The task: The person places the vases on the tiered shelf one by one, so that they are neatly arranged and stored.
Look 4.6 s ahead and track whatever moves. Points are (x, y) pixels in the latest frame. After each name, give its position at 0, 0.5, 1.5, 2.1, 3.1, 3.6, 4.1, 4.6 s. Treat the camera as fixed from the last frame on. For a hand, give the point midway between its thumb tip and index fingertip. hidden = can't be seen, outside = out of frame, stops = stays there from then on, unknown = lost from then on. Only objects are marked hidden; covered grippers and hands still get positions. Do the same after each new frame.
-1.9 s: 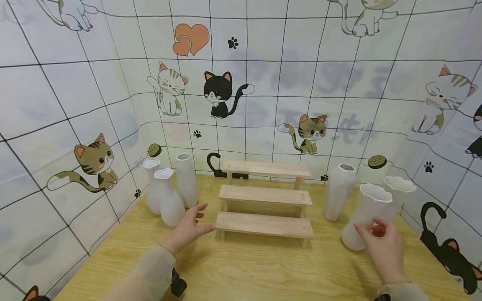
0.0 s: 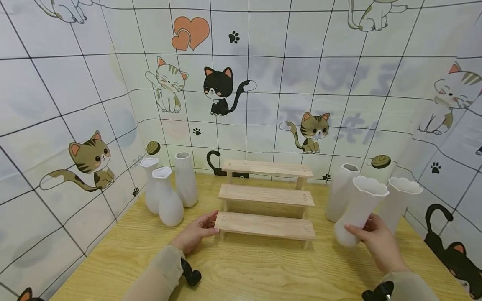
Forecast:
white vase with wide scalloped rim: (359, 211) (344, 203) (316, 198) (301, 197) (290, 198) (287, 199) (284, 200) (282, 199)
right hand: (356, 218) (342, 210) (313, 204) (299, 204) (289, 205) (286, 205) (284, 206) (282, 205)

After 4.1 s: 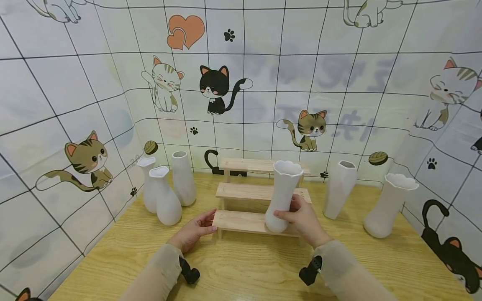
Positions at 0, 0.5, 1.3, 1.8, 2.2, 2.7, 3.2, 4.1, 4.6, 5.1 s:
left hand: (220, 218) (220, 218) (220, 219) (220, 218) (219, 218) (214, 216) (196, 210) (143, 197) (139, 199) (156, 202)
right hand: (281, 203) (279, 203) (278, 204) (301, 207) (312, 216) (311, 220) (310, 219) (307, 222) stops

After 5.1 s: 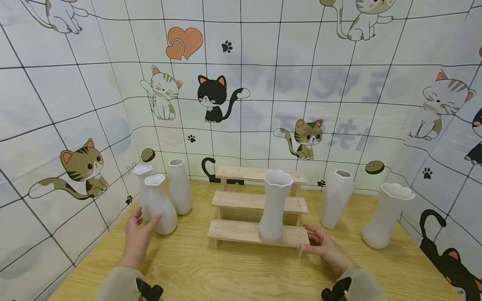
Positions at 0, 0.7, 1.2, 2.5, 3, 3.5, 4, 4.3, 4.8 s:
white narrow-necked bulb vase: (162, 206) (162, 205) (161, 205) (163, 205) (174, 202) (186, 200) (199, 201) (205, 203) (214, 205)
left hand: (151, 210) (162, 211) (163, 212) (167, 212) (177, 209) (191, 207) (203, 208) (209, 209) (218, 212)

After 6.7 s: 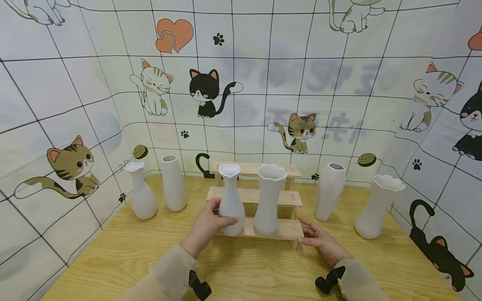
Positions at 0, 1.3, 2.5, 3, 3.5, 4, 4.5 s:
left hand: (236, 209) (244, 208) (213, 202) (173, 200) (142, 199) (139, 193) (145, 192)

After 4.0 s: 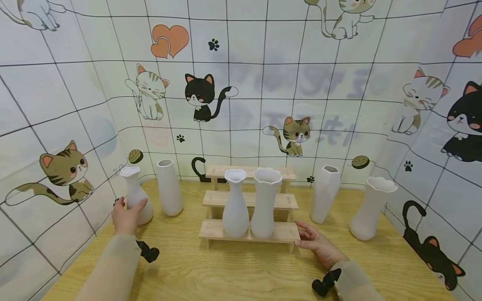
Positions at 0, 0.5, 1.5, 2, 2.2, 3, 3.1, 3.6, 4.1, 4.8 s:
white narrow-necked bulb vase: (137, 196) (138, 195) (139, 200) (145, 202) (149, 201) (168, 195) (171, 194) (181, 186) (192, 179) (198, 172)
left hand: (134, 198) (140, 197) (142, 201) (149, 203) (152, 202) (173, 196) (175, 195) (187, 188) (197, 182) (205, 174)

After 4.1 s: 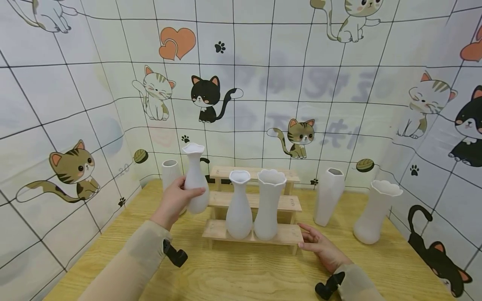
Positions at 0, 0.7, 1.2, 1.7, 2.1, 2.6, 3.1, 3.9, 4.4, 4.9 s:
white narrow-necked bulb vase: (197, 180) (202, 173) (212, 172) (220, 172) (225, 171) (228, 171) stops
left hand: (202, 183) (209, 175) (220, 173) (227, 174) (231, 175) (235, 175) (236, 176) (233, 176) (212, 187) (208, 215)

